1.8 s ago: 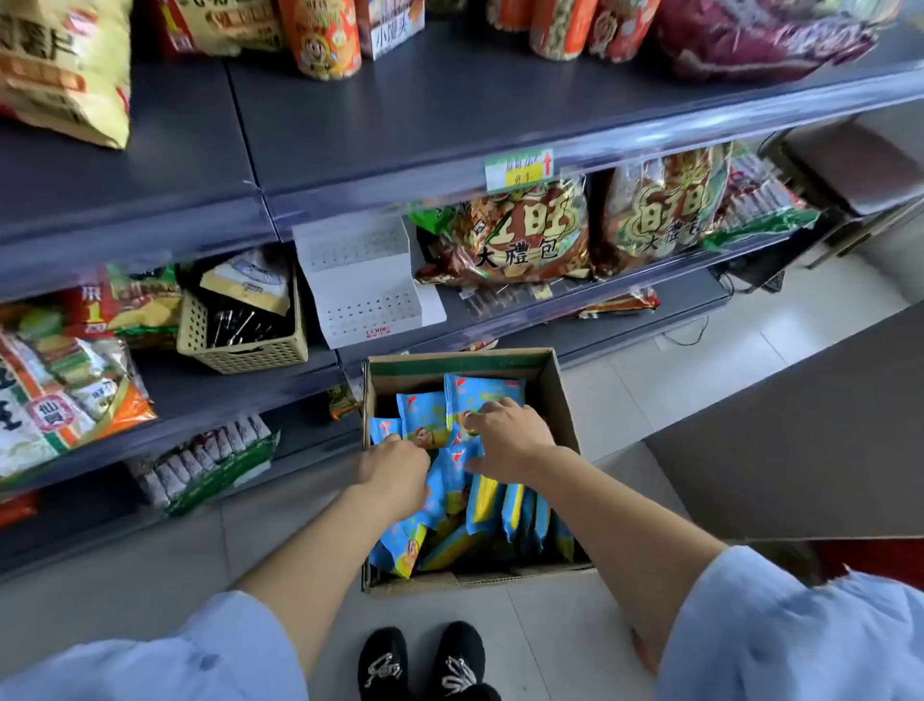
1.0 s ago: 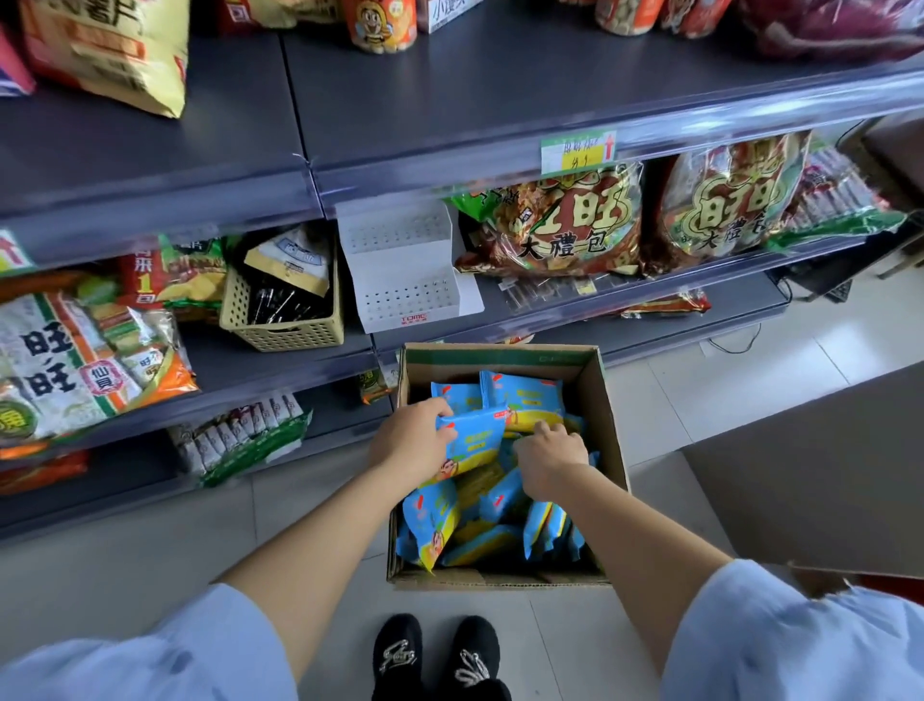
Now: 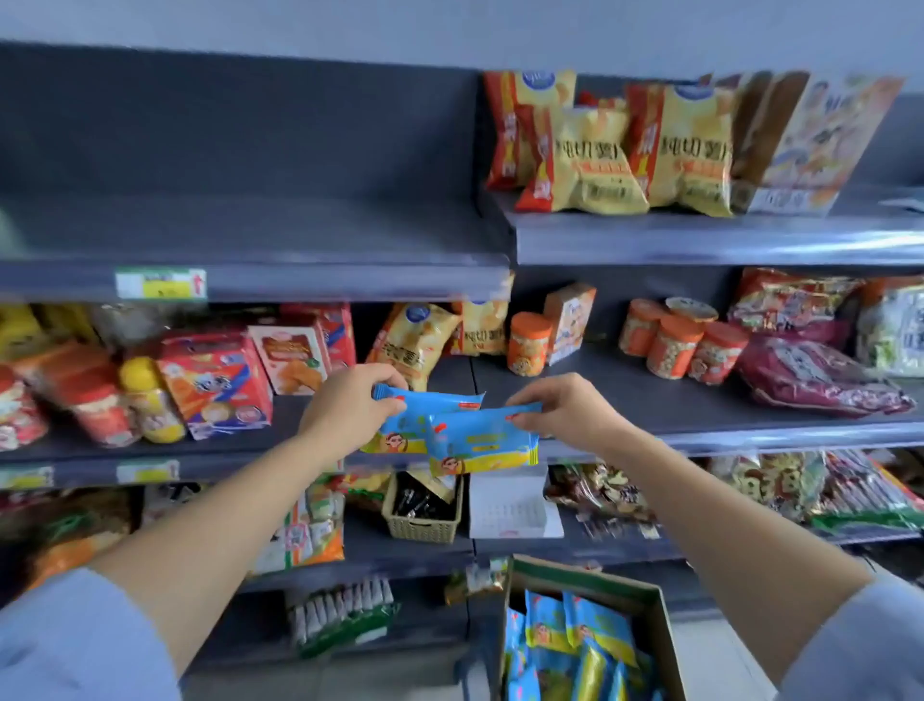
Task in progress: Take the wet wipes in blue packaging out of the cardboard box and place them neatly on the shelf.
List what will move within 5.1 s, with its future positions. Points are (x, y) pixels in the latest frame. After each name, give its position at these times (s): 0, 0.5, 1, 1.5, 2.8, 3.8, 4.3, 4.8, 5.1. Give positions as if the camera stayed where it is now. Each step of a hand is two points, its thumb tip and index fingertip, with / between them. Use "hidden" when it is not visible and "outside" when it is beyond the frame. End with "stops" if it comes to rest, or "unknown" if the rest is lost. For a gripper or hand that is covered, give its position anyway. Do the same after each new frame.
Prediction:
blue wet wipes pack: (419, 419) (245, 252) (224, 173) (267, 157) (367, 183) (381, 177) (382, 177) (374, 171) (374, 171)
blue wet wipes pack: (484, 439) (349, 252) (356, 166) (387, 176) (383, 157) (380, 144) (381, 143) (376, 140) hidden
left hand: (403, 398)/(405, 396) (212, 215)/(214, 205) (183, 138)/(182, 133) (235, 132)/(236, 125) (342, 178)/(339, 153) (355, 175)/(354, 150) (355, 175)/(356, 143) (339, 190)/(335, 156) (330, 194)/(324, 170)
right hand: (514, 421)/(510, 409) (394, 230)/(397, 219) (393, 140)/(405, 137) (408, 157)/(415, 151) (412, 165)/(422, 156) (407, 146)/(411, 142) (403, 156)/(410, 137) (421, 180)/(429, 153) (426, 192)/(436, 168)

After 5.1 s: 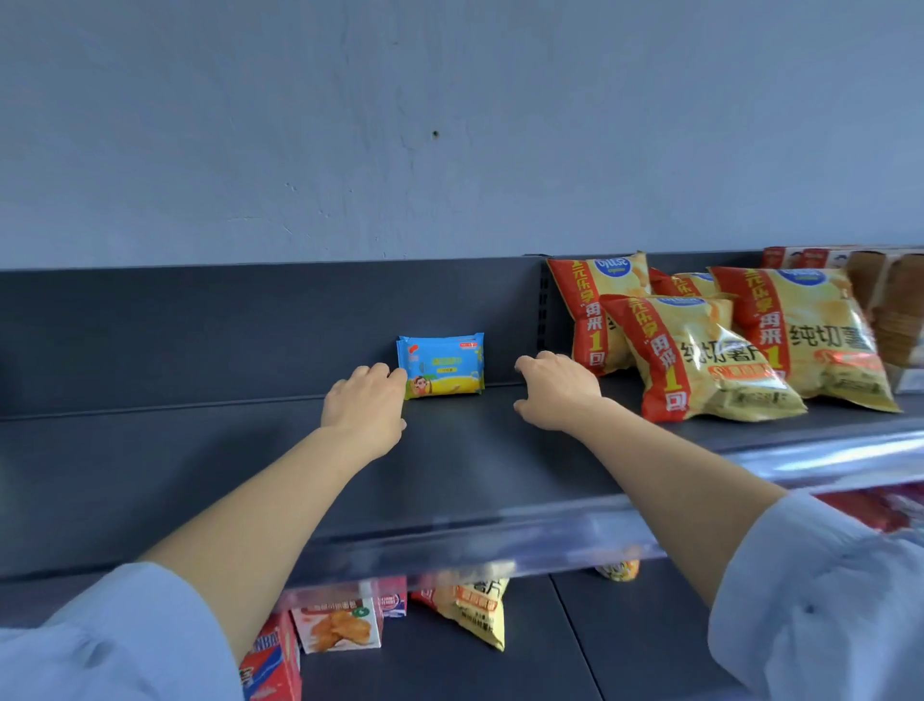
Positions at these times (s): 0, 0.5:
left hand: (403, 413)/(394, 384) (490, 522)/(487, 467)
right hand: (516, 399)/(520, 368) (671, 516)/(668, 472)

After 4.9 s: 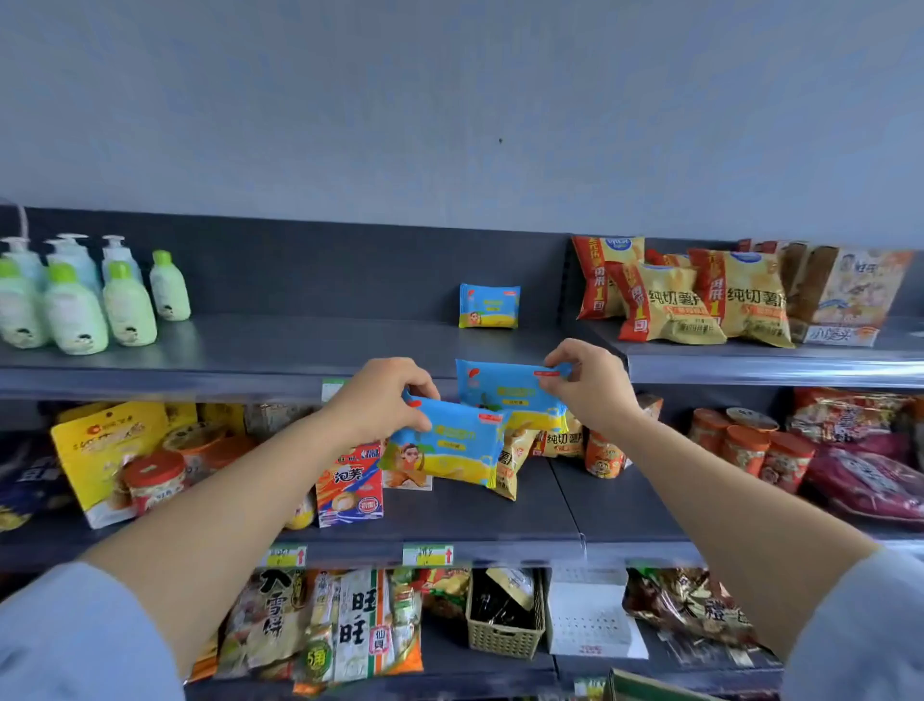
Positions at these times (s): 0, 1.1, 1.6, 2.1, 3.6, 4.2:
blue wet wipes pack: (449, 439) (478, 316) (478, 315) (485, 318) (494, 311) (495, 309)
blue wet wipes pack: (513, 393) (510, 303) (497, 302) (498, 299) (515, 302) hidden
left hand: (430, 425)/(436, 406) (466, 304)/(468, 292) (468, 303)/(471, 292) (465, 309)/(476, 294) (472, 308)/(477, 277) (483, 332)/(483, 306)
right hand: (541, 376)/(546, 368) (519, 294)/(523, 288) (513, 296)/(517, 287) (518, 304)/(516, 294) (531, 309)/(532, 283) (555, 337)/(562, 316)

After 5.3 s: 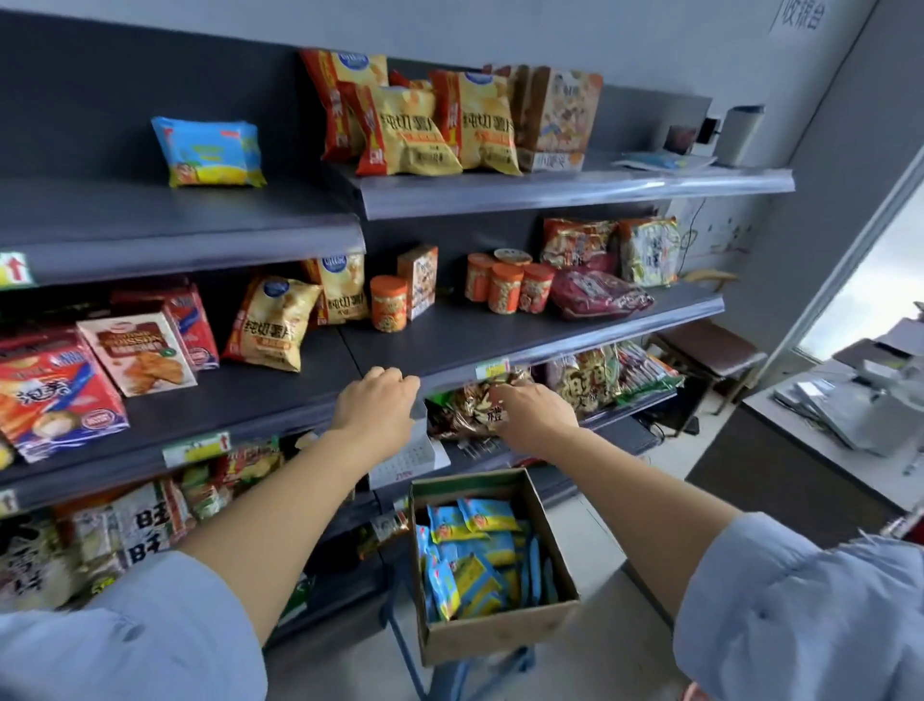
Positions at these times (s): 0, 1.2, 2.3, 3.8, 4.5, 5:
blue wet wipes pack: (449, 522) (457, 516) (426, 475) (57, 215) (154, 150) (182, 162)
blue wet wipes pack: (488, 515) (486, 512) (484, 459) (158, 145) (213, 140) (215, 140)
left hand: (409, 408)/(411, 383) (450, 514)/(442, 515) (411, 465)/(412, 468) (11, 195)/(30, 170) (116, 133)/(128, 121) (150, 144)/(163, 134)
right hand: (507, 419)/(496, 396) (493, 502)/(508, 506) (495, 444)/(493, 438) (209, 133)/(225, 119) (236, 137)/(245, 128) (247, 141)/(250, 130)

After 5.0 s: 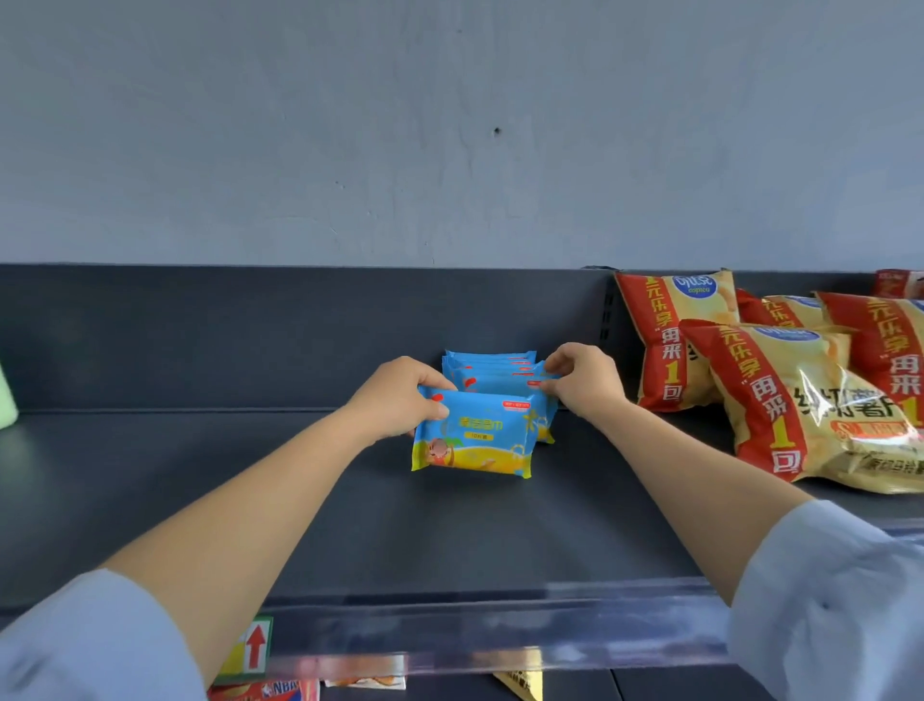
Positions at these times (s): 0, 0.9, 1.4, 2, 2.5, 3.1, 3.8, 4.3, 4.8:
blue wet wipes pack: (475, 434) (503, 420) (500, 413) (501, 412) (492, 397) stops
blue wet wipes pack: (513, 395) (512, 380) (510, 375) (515, 376) hidden hidden hidden hidden hidden
left hand: (443, 407)/(458, 390) (461, 406)/(471, 376) (463, 403)/(469, 371) (469, 414)/(460, 352) (469, 454)/(460, 385) outside/(555, 595) outside outside outside
right hand: (540, 382)/(547, 370) (552, 391)/(542, 372) (553, 396)/(538, 371) (571, 417)/(566, 368) (600, 454)/(596, 397) outside/(817, 645) outside outside outside

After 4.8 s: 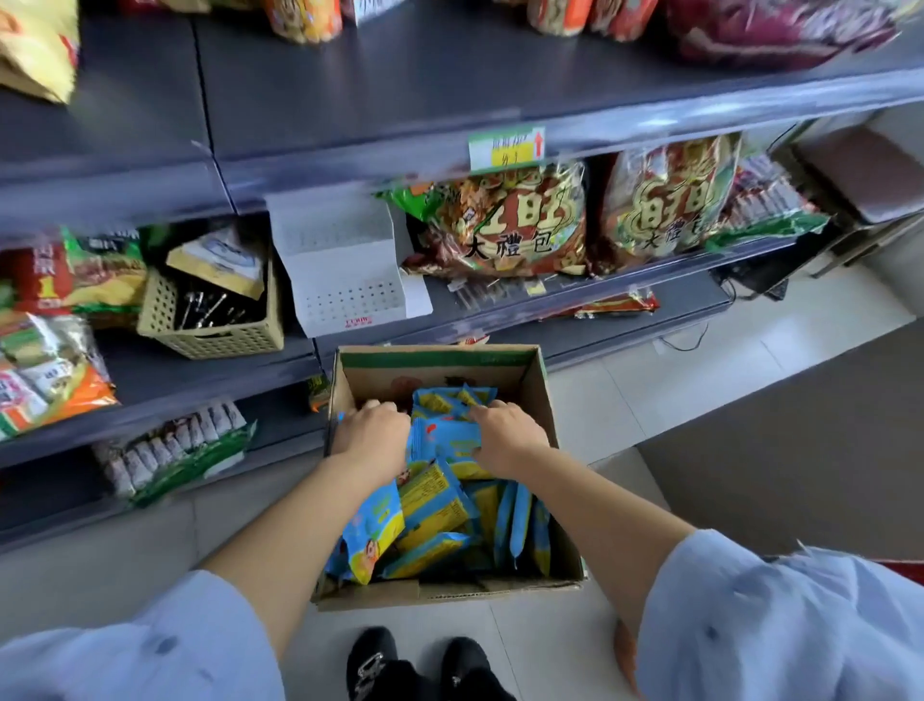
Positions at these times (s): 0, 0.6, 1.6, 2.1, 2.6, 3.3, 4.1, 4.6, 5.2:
blue wet wipes pack: (417, 441) (424, 404) hidden hidden hidden hidden hidden hidden hidden
left hand: (395, 442)/(395, 432) (393, 411)/(389, 405) unknown
right hand: (478, 443)/(471, 407) (489, 436)/(482, 415) outside unknown

